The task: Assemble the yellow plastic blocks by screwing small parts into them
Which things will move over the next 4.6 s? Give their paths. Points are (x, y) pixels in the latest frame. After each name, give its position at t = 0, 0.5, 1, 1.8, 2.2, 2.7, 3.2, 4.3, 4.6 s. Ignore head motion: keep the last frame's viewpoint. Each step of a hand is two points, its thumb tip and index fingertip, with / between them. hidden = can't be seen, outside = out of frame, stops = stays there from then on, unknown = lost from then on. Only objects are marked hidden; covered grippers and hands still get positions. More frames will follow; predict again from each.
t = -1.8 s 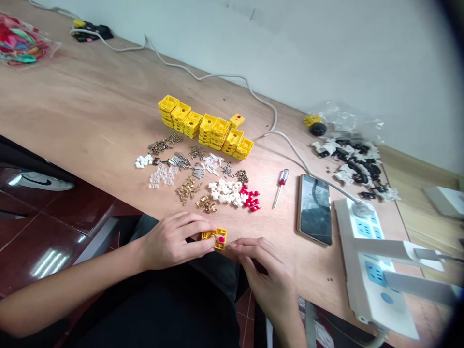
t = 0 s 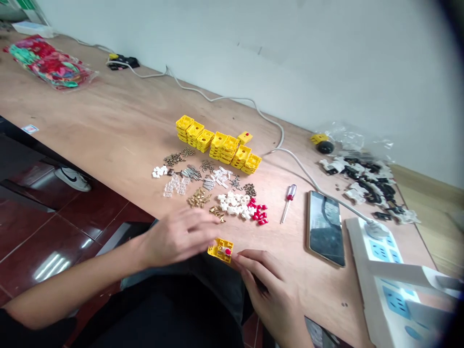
yellow plastic block with red button: (221, 250) (221, 248) (222, 249) (222, 249) (222, 249) (239, 244) stops
thin metal pin: hidden hidden hidden (249, 258) (246, 249) (250, 242) (245, 244) hidden hidden
left hand: (211, 237)/(219, 230) (201, 171)/(200, 172) (204, 171)/(202, 172) (244, 259)/(251, 263) (239, 254)/(244, 248) (239, 245)/(245, 257) (235, 247)/(244, 246) stops
right hand: (245, 263)/(233, 260) (249, 264)/(237, 255) (247, 265)/(236, 254) (247, 268)/(246, 263) (253, 263)/(251, 255) (265, 254)/(258, 245) (260, 255)/(251, 248) stops

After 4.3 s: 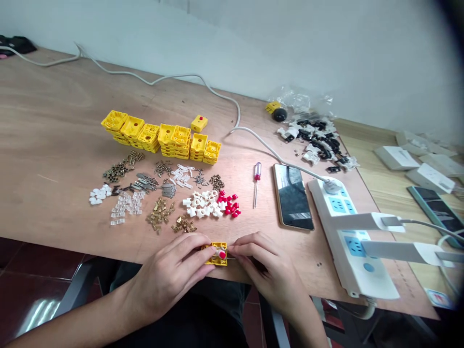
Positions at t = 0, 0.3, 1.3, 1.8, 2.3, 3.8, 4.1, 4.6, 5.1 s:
left hand: (210, 262)/(220, 250) (210, 262)/(219, 251) (141, 233)/(161, 224) (110, 179)/(116, 180) (114, 177)/(117, 179) (114, 173)/(116, 177) (115, 171)/(117, 176) (168, 246)/(182, 241) (213, 252)/(217, 252)

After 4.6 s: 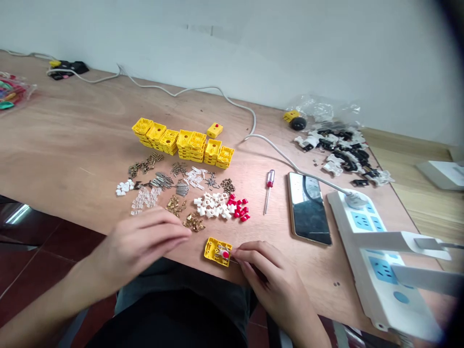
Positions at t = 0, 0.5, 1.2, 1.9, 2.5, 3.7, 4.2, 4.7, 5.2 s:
yellow plastic block with red button: (218, 252) (220, 254) (219, 259) stops
left hand: (179, 235)/(191, 233) (219, 250)/(224, 251) (218, 250)/(227, 250) (221, 253)/(225, 254) (220, 250)/(216, 252) (220, 250)/(224, 252) (221, 251)/(221, 254) (219, 253)/(216, 257) (210, 257)/(217, 256)

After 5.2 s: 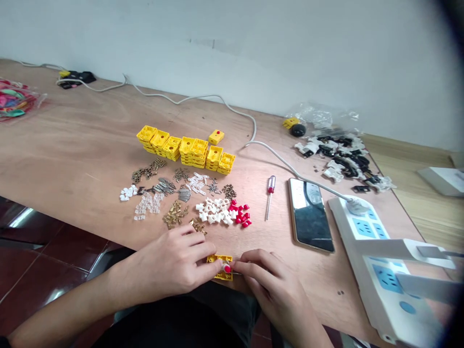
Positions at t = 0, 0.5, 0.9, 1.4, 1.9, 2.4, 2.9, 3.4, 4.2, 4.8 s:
left hand: (212, 263)/(219, 262) (196, 241)/(208, 240) (177, 197)/(185, 195) (164, 181)/(169, 179) (148, 173)/(152, 173) (155, 177)/(154, 175) (157, 190)/(159, 187) (214, 271)/(219, 268) (221, 273)/(225, 273) (219, 270)/(223, 271)

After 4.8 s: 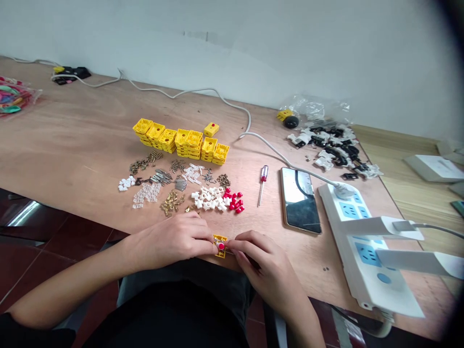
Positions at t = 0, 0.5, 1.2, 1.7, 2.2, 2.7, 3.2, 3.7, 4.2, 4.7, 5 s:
small screwdriver with clear and red handle: (262, 184) (262, 184) (262, 184) (262, 184) (262, 184) (262, 184) (262, 184) (262, 184) (262, 184) (265, 164) (252, 163)
left hand: (213, 249)/(217, 251) (216, 248)/(217, 249) (222, 248)/(210, 249) (216, 248)/(206, 252) (217, 246)/(213, 248) (206, 250)/(213, 248) (204, 247)/(214, 245) (203, 246)/(217, 243) (203, 248)/(216, 246) (204, 248)/(212, 248) (204, 247)/(212, 248)
right hand: (240, 248)/(225, 247) (240, 247)/(226, 246) (240, 247)/(225, 246) (237, 246)/(226, 247) (238, 247)/(226, 248) (236, 248)/(226, 248) (236, 247)/(224, 247) (236, 248)/(222, 245) (262, 171)/(260, 160) (260, 161)/(256, 146) (255, 161)/(257, 143)

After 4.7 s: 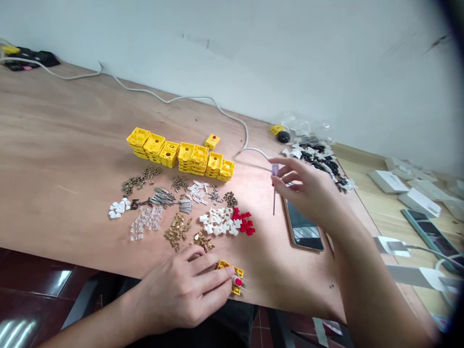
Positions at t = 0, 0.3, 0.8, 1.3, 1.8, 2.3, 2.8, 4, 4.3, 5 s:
small screwdriver with clear and red handle: (275, 185) (266, 185) (256, 185) (256, 189) (285, 255) (269, 269) (261, 266) (267, 289) (277, 275) (258, 269)
small dark screw: hidden hidden hidden hidden (227, 268) (219, 267) (218, 266) (224, 287) hidden hidden
left hand: (226, 289)/(231, 286) (225, 288)/(231, 286) (226, 288)/(235, 282) (227, 289)/(235, 282) (218, 283)/(217, 249) (214, 269)/(219, 263) (213, 269)/(218, 263) (223, 287)/(226, 275) (231, 302)/(233, 281) (228, 293)/(236, 279)
right hand: (271, 182)/(266, 166) (270, 185)/(273, 166) (264, 185)/(272, 168) (263, 189)/(268, 172) (290, 257)/(361, 251) (277, 276)/(339, 285) (276, 274)/(338, 283) (287, 295)/(351, 320) (288, 285)/(334, 292) (269, 279)/(288, 270)

